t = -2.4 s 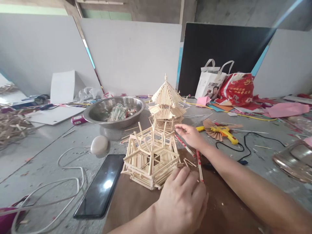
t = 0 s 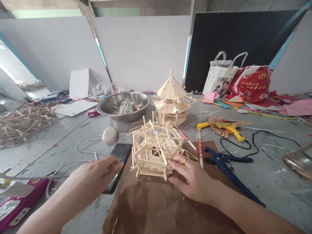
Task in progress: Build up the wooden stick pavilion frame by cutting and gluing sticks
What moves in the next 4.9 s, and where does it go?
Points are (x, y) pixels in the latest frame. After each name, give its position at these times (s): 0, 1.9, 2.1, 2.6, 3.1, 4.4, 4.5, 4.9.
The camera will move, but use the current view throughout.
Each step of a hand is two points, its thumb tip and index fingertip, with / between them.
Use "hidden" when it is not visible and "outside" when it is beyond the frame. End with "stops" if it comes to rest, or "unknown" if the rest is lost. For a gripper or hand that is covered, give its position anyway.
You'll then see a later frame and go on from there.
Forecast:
right hand: (172, 180)/(164, 162) (192, 158)/(192, 159) (194, 154)/(194, 156) (170, 148)/(171, 152) (168, 143)/(170, 148) (163, 147)/(160, 139) (163, 147)/(161, 141) (167, 148)/(161, 142)

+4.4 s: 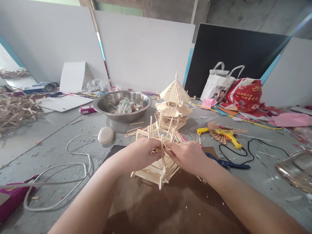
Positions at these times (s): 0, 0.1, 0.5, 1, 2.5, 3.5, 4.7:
short wooden stick: hidden hidden hidden hidden (197, 173) (168, 146) (165, 146)
right hand: (169, 151)/(165, 143) (168, 151)/(165, 144) (172, 152)/(165, 146) (171, 152)/(164, 144) (201, 170)/(202, 173) (178, 147)/(178, 151) (173, 151)/(167, 146)

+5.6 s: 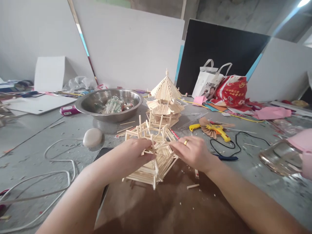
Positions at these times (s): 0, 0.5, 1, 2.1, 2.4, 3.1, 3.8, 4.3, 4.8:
blue cutting pliers: (222, 157) (222, 157) (222, 157) (216, 163) (213, 149) (226, 150) (228, 155) (200, 169) (199, 170)
short wooden stick: (165, 145) (197, 159) (204, 157) (187, 172) (192, 179) (208, 197) (199, 184) stops
left hand: (153, 155)/(152, 156) (154, 152)/(153, 151) (193, 194)/(198, 199) (188, 180)/(188, 177) (193, 184)/(190, 188) (207, 203)/(208, 207) (198, 189)/(198, 196) (196, 188)/(194, 198) (195, 189)/(195, 196)
right hand: (174, 147)/(171, 146) (199, 162)/(200, 164) (203, 159)/(204, 160) (221, 175)/(225, 171) (222, 161)/(222, 158) (237, 174)/(225, 165) (220, 171)/(215, 160) (207, 182)/(198, 167) (206, 183)/(197, 167)

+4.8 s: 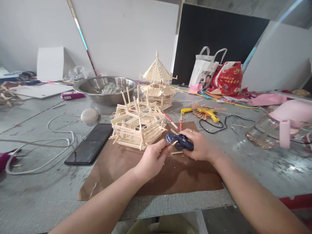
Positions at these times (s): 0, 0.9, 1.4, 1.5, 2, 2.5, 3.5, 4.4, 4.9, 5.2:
short wooden stick: (173, 144) (171, 143) (169, 145) (169, 144) (168, 143) (168, 142) (170, 141) (167, 143) stops
left hand: (170, 147)/(170, 154) (171, 147)/(167, 156) (171, 146)/(167, 155) (170, 146)/(167, 156) (169, 145)/(167, 154) (168, 144)/(166, 153) (169, 145)/(167, 148) (168, 145)/(169, 146) (168, 146)/(170, 149) (169, 146)/(171, 148)
right hand: (184, 149)/(177, 136) (184, 148)/(180, 138) (184, 147)/(181, 140) (184, 147)/(181, 140) (183, 146)/(182, 141) (183, 145)/(183, 142) (182, 146)/(179, 135) (182, 146)/(178, 135) (182, 146)/(179, 137) (183, 146)/(182, 140)

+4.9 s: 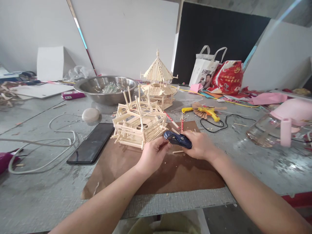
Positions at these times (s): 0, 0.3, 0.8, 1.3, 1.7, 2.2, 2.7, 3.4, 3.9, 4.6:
blue cutting pliers: (178, 139) (179, 139) (178, 138) (180, 134) (179, 137) (178, 138) (178, 139) (178, 139) (184, 129) (181, 133)
short wooden stick: (168, 142) (169, 143) (168, 142) (170, 138) (168, 140) (167, 140) (168, 141) (168, 141) (168, 137) (165, 132)
left hand: (170, 145)/(171, 148) (170, 145)/(173, 147) (169, 144)/(171, 149) (170, 142)/(170, 148) (169, 142)/(170, 148) (168, 142)/(170, 149) (168, 142)/(170, 149) (167, 143)/(170, 149) (168, 140)/(169, 143) (160, 136)/(163, 137)
right hand: (183, 145)/(180, 136) (184, 145)/(183, 139) (184, 145)/(183, 141) (183, 141)/(182, 136) (183, 144)/(180, 134) (183, 145)/(179, 135) (182, 145)/(179, 135) (184, 145)/(182, 140) (185, 136)/(186, 131) (184, 129)/(181, 126)

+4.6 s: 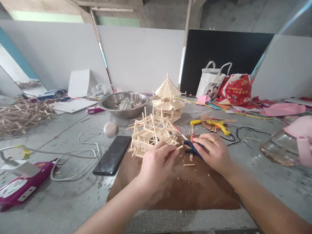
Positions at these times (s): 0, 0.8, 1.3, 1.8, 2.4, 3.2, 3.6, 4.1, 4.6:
blue cutting pliers: (194, 148) (201, 136) stops
short wooden stick: (179, 148) (166, 133) (158, 131) stops
left hand: (176, 151)/(178, 153) (164, 134)/(161, 142) (152, 132)/(148, 131) (152, 136)/(151, 135) (153, 133)/(151, 139) (151, 135)/(149, 139) (152, 135)/(149, 140) stops
right hand: (196, 144)/(193, 141) (172, 131)/(167, 130) (168, 129)/(166, 130) (165, 130)/(161, 130) (166, 135)/(158, 129) stops

